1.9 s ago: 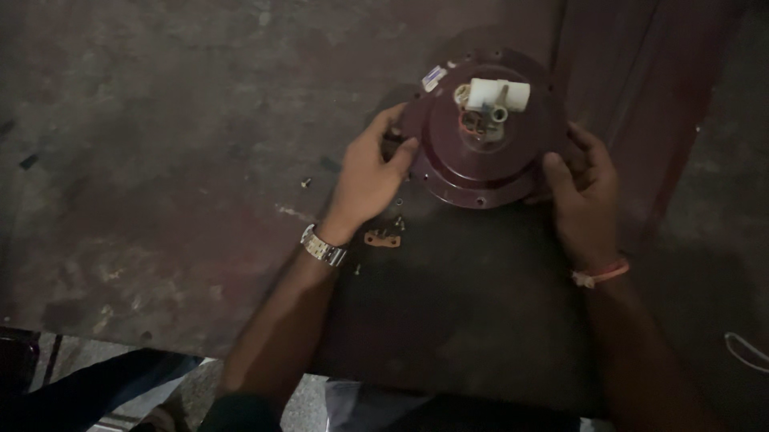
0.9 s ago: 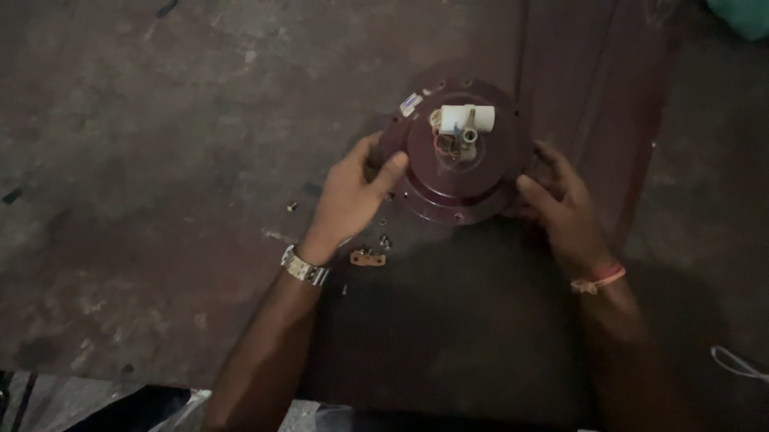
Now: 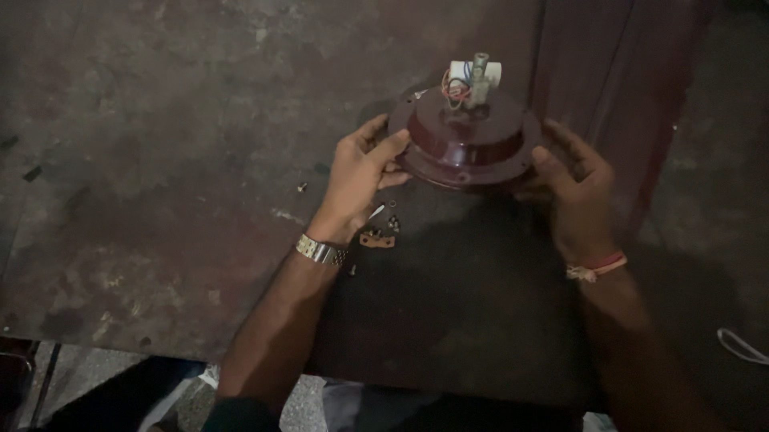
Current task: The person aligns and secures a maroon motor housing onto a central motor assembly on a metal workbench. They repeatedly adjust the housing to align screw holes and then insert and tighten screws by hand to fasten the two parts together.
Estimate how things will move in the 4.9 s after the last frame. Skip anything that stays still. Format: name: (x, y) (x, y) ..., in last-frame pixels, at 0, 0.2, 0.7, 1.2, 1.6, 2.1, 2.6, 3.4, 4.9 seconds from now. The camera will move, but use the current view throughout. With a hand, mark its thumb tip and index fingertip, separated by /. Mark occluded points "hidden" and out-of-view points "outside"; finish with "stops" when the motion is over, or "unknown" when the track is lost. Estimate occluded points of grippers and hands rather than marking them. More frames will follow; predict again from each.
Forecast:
maroon motor housing with white capacitor: (465, 132) (460, 140) (465, 127) (461, 130) (464, 130) (465, 133) (461, 137) (470, 143) (480, 145)
left hand: (401, 134)/(385, 118) (403, 137)/(388, 113) (400, 129)/(388, 112) (393, 125)/(388, 110) (397, 120)/(384, 107) (402, 130)/(384, 105) (405, 142)/(389, 110) (415, 161)/(397, 104) (418, 150)/(403, 105)
right hand: (536, 150)/(543, 123) (526, 160)/(540, 127) (538, 150)/(543, 124) (503, 186)/(525, 128) (505, 172)/(525, 132) (506, 174)/(526, 139) (504, 193)/(526, 145) (505, 191)/(541, 140) (500, 208)/(531, 144)

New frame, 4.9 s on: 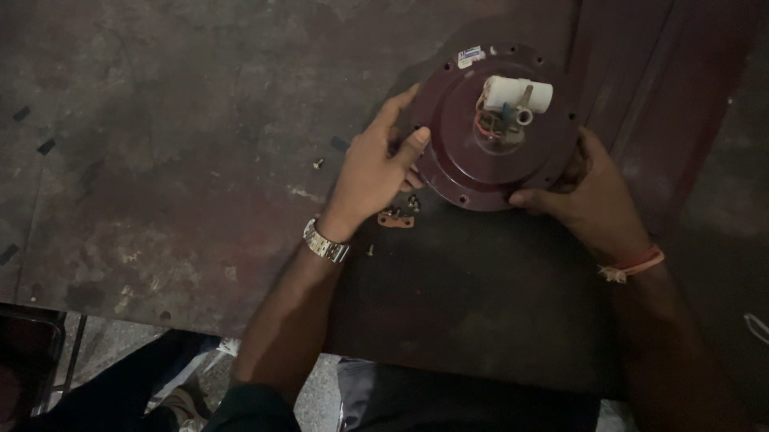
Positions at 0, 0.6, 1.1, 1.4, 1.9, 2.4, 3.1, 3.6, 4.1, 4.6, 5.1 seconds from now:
maroon motor housing with white capacitor: (495, 126) (491, 128) (494, 129) (496, 129) (494, 129) (480, 128) (489, 141) (493, 137) (495, 136) (491, 132) (490, 130)
left hand: (427, 133)/(410, 83) (430, 148)/(414, 85) (425, 137)/(413, 90) (427, 141)/(413, 92) (427, 144)/(413, 91) (423, 153)/(418, 107) (421, 152)/(417, 123) (425, 144)/(420, 122) (423, 151)/(419, 126) (421, 138)/(420, 115) (422, 142)/(420, 116)
right hand: (515, 196)/(551, 124) (530, 184)/(555, 124) (519, 196)/(553, 118) (529, 192)/(561, 127) (530, 185)/(553, 123) (554, 146)/(561, 127) (557, 166)/(570, 139) (561, 162)/(561, 141) (561, 164)/(579, 137) (561, 156)/(565, 137) (561, 151)/(558, 131)

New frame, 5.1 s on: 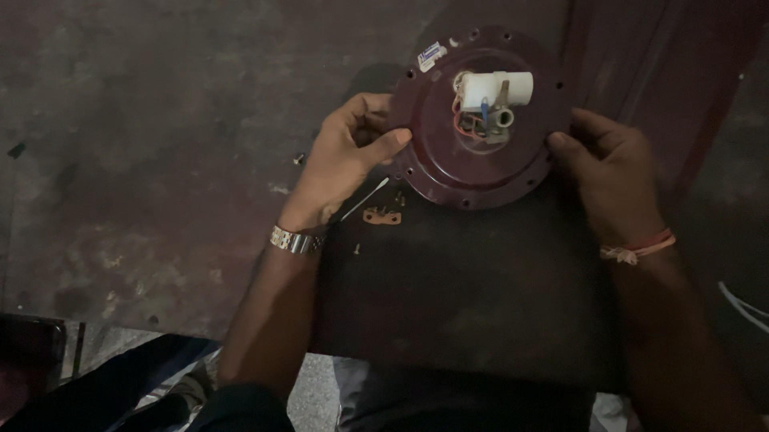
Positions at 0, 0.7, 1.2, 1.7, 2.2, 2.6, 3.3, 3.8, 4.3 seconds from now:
maroon motor housing with white capacitor: (478, 118) (475, 116) (475, 118) (468, 116) (471, 114) (463, 112) (453, 123) (454, 123) (454, 135)
left hand: (407, 134)/(405, 106) (401, 135)/(397, 106) (401, 135)/(396, 106) (396, 131)/(395, 105) (399, 131)/(394, 103) (395, 133)/(390, 105) (396, 147)/(387, 118) (392, 122)/(390, 102) (382, 92)/(394, 84)
right hand: (553, 137)/(549, 116) (551, 126)/(543, 108) (518, 172)/(547, 108) (519, 169)/(550, 109) (520, 166)/(611, 51) (435, 144)/(484, 16) (449, 130)/(465, 69) (453, 126)/(469, 67) (446, 139)/(466, 79)

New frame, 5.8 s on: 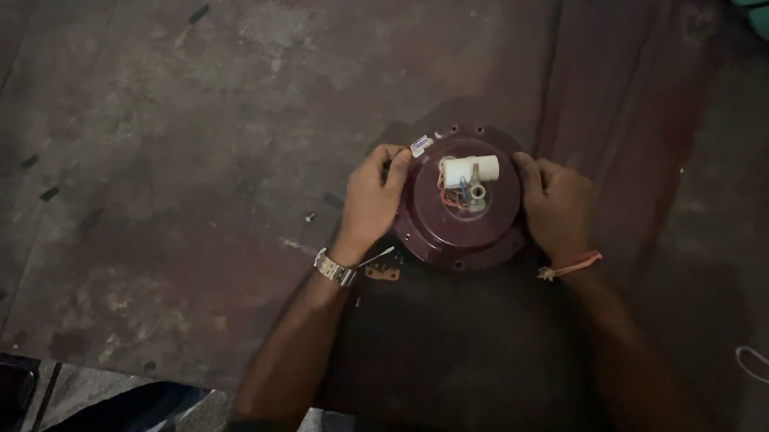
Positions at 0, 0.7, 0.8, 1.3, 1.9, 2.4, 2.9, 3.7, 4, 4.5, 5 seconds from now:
maroon motor housing with white capacitor: (464, 196) (466, 201) (464, 201) (462, 197) (478, 182) (480, 181) (463, 187) (458, 186) (456, 185) (449, 186) (448, 187)
left hand: (404, 152)/(407, 155) (406, 146)/(403, 165) (406, 146)/(402, 166) (405, 143)/(400, 165) (380, 127)/(394, 152) (380, 150)/(401, 150) (388, 151)/(396, 152) (317, 202)/(309, 185) (344, 207)/(338, 200) (444, 255)/(435, 247) (451, 254)/(442, 252)
right hand: (523, 155)/(529, 184) (522, 154)/(540, 188) (520, 154)/(537, 189) (518, 158)/(532, 191) (551, 142)/(556, 172) (560, 140)/(556, 169) (515, 140)/(525, 172) (509, 144)/(528, 182) (507, 144)/(526, 178) (500, 140)/(519, 171) (498, 137)/(517, 172)

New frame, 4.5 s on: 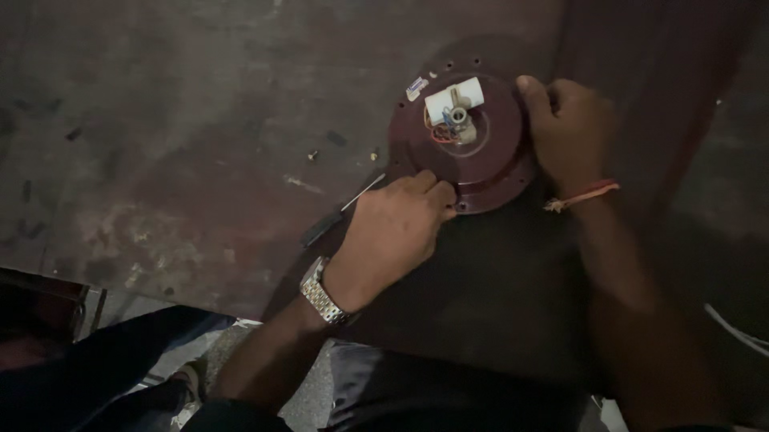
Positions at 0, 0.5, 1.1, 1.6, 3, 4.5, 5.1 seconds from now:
left hand: (456, 212)/(447, 204) (464, 211)/(453, 209) (458, 219)/(461, 207) (460, 214)/(459, 202) (422, 206)/(413, 218) (459, 195)/(461, 212) (447, 193)/(456, 224)

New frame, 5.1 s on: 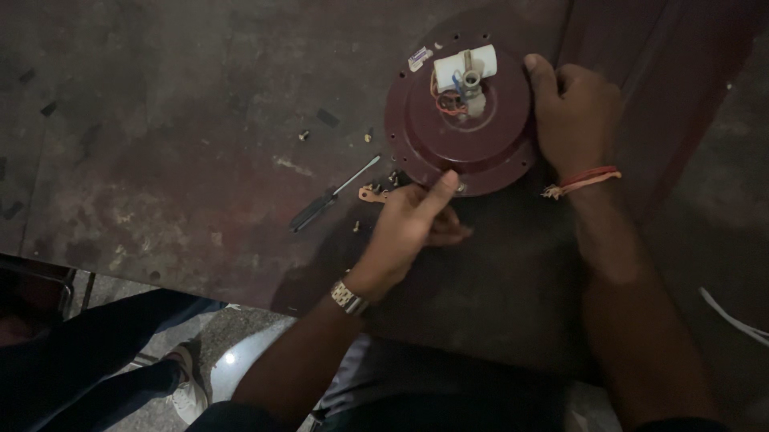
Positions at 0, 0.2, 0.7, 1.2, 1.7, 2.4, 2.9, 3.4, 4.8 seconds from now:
black-handled screwdriver: (334, 193) (334, 193) (335, 195) (398, 201) (417, 192) (446, 191) (474, 190) hidden hidden
left hand: (447, 179)/(454, 211) (444, 209)/(447, 218) (324, 216)/(304, 198) (386, 212)/(376, 191) (407, 204)/(395, 180) (483, 207)/(492, 144) (478, 195)/(493, 135) (514, 202)/(507, 119) (504, 241)/(500, 213)

